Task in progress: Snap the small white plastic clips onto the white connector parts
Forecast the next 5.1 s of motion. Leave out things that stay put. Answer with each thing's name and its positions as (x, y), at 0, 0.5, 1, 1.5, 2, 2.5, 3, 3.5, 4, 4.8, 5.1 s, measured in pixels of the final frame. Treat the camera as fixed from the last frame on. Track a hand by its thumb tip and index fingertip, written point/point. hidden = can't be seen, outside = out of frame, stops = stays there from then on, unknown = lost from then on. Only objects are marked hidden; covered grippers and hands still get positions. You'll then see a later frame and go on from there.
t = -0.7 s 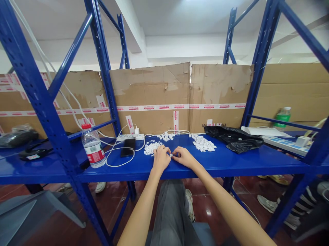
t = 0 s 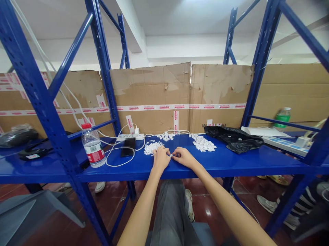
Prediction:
left hand: (165, 155)/(170, 157) (165, 155)/(169, 157) (165, 156)/(169, 157) (165, 156)/(169, 157) (167, 155)/(169, 157) (166, 156)/(169, 156) (164, 155)/(169, 152) (160, 153)/(159, 152) (160, 153)/(159, 151) (164, 153)/(165, 154) (164, 152)/(166, 154)

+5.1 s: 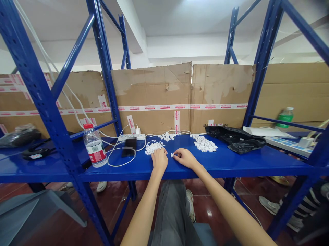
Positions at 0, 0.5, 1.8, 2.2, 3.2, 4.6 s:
left hand: (165, 152)/(167, 154) (169, 151)/(172, 153) (168, 157)/(174, 153) (168, 157)/(174, 153) (165, 156)/(171, 155) (166, 155)/(171, 156)

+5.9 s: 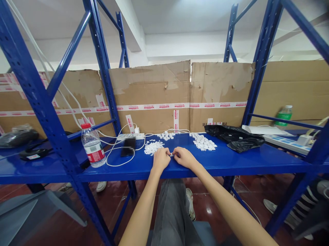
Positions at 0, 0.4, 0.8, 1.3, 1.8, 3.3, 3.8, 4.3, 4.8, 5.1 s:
left hand: (167, 154)/(169, 157) (167, 154)/(169, 156) (169, 153)/(169, 157) (170, 153)/(169, 157) (170, 153)/(169, 157) (165, 153)/(170, 153) (166, 155)/(170, 155) (168, 154)/(169, 157) (168, 154)/(171, 155) (167, 155)/(173, 150)

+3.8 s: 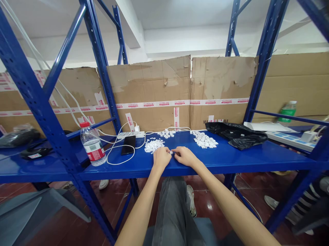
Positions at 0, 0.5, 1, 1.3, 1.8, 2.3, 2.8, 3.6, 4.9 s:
left hand: (166, 153)/(171, 153) (169, 152)/(170, 155) (169, 152)/(171, 153) (168, 153)/(174, 148) (164, 153)/(170, 147) (163, 151)/(169, 148) (163, 150)/(161, 147) (163, 149)/(163, 150) (170, 151)/(173, 151)
right hand: (176, 155)/(171, 153) (176, 156)/(171, 153) (171, 155)/(174, 154) (176, 149)/(176, 147) (177, 155)/(172, 143) (181, 148)/(178, 145) (177, 150)/(176, 148) (175, 153)/(172, 152) (174, 151)/(172, 153)

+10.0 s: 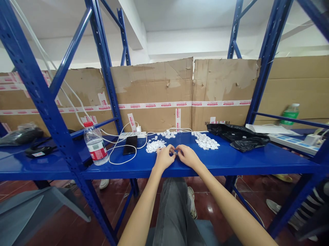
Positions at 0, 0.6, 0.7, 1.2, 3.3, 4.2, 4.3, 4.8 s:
left hand: (174, 154)/(176, 153) (174, 154)/(176, 153) (174, 154)/(176, 153) (175, 154)/(176, 153) (177, 153)/(175, 149) (165, 151)/(164, 148) (167, 151)/(165, 149) (167, 149)/(169, 151)

